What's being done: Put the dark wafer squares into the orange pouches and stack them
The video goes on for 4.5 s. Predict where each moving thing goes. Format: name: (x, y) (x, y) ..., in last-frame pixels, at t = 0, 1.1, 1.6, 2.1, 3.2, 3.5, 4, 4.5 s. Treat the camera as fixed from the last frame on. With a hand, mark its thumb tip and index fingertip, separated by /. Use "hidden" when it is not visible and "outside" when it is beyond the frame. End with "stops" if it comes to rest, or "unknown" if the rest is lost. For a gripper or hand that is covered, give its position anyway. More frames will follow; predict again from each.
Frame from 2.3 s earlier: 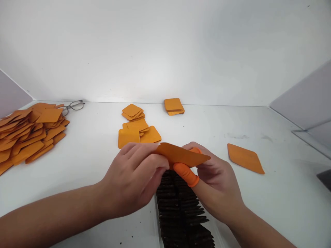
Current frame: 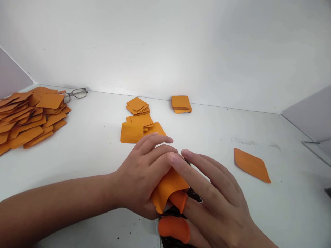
orange pouch: (169, 189) (159, 175) (158, 172) (160, 180) (161, 172) (159, 174) (156, 179) (154, 175)
left hand: (177, 197)/(186, 164) (166, 176)/(163, 171) (168, 177)/(168, 163) (169, 181)/(169, 169) (160, 181)/(172, 162) (158, 182)/(170, 167) (153, 183)/(159, 176) (154, 178)/(157, 172)

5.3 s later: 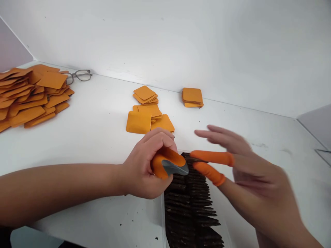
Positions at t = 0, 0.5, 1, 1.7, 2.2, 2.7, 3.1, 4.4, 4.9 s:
orange pouch: (168, 163) (170, 160) (168, 159) (170, 173) (171, 169) (169, 170) (170, 166) outside hidden
dark wafer square: (194, 160) (202, 174) (189, 173) (177, 183) (177, 179) (169, 178) hidden hidden hidden
left hand: (169, 165)/(171, 159) (173, 170)/(177, 155) (177, 172)/(179, 154) (178, 188)/(189, 169) (173, 180)/(187, 162) (181, 194)/(191, 166) (167, 178)/(203, 149) outside (85, 86)/(89, 73)
right hand: (200, 162)/(195, 154) (226, 177)/(231, 198) (219, 178)/(220, 198) (200, 181)/(194, 186) unknown

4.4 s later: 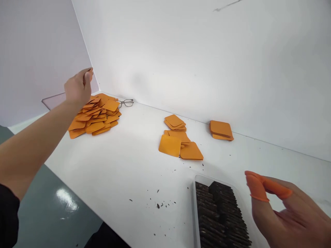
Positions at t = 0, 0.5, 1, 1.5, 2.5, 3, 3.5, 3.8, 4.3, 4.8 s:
orange pouch: (170, 145) (170, 145) (192, 154) (197, 150) (209, 154) (241, 191) (233, 186) (235, 185) (236, 191) (241, 190)
loose bunch of orange pouches: (186, 145) (186, 145) (196, 143) (203, 141) stops
left hand: (90, 74)/(96, 66) (138, 117)/(137, 107) (191, 151)/(182, 132) (199, 156)/(198, 138) (207, 153)/(210, 152) (243, 196)/(229, 189) (232, 180)/(216, 173) (242, 194)/(244, 173) (232, 191)/(260, 172) (230, 189)/(255, 177)

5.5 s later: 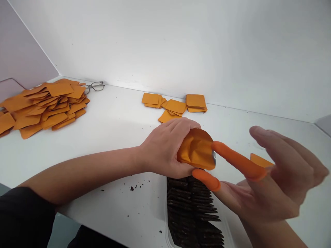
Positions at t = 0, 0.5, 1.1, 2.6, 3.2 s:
orange pouch: (197, 149) (196, 143) (198, 154) (181, 145) (187, 156)
left hand: (202, 164)/(199, 137) (199, 164)/(198, 129) (191, 170)/(221, 146) (187, 149)/(190, 149) (194, 165)/(208, 159)
right hand: (206, 163)/(218, 152) (200, 162)/(234, 142) (205, 185)/(209, 161) unknown

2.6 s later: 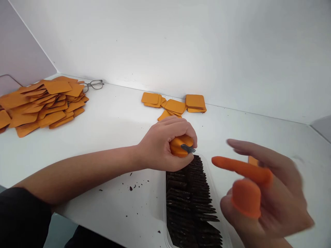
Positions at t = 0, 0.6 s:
orange pouch: (182, 145) (188, 156)
left hand: (187, 149)/(190, 149) (195, 165)/(209, 159)

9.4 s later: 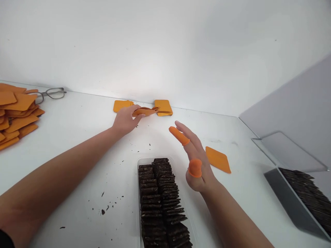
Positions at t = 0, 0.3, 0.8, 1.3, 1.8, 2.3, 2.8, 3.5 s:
loose bunch of orange pouches: (144, 112) (154, 109) (177, 122) (168, 126) (167, 127) (166, 142) (167, 147) (167, 132)
left hand: (143, 114)/(141, 111) (152, 111)/(147, 105) (173, 126)/(164, 114) (174, 138)/(155, 120) (169, 140)/(158, 130) (165, 149)/(154, 144) (166, 152)/(155, 148) (151, 130)/(159, 129)
right hand: (196, 162)/(174, 129) (221, 164)/(200, 126) (209, 140)/(186, 128) (182, 150)/(171, 137) (182, 142)/(175, 133) (189, 140)/(190, 126) (183, 138)/(180, 126) (192, 135)/(195, 127)

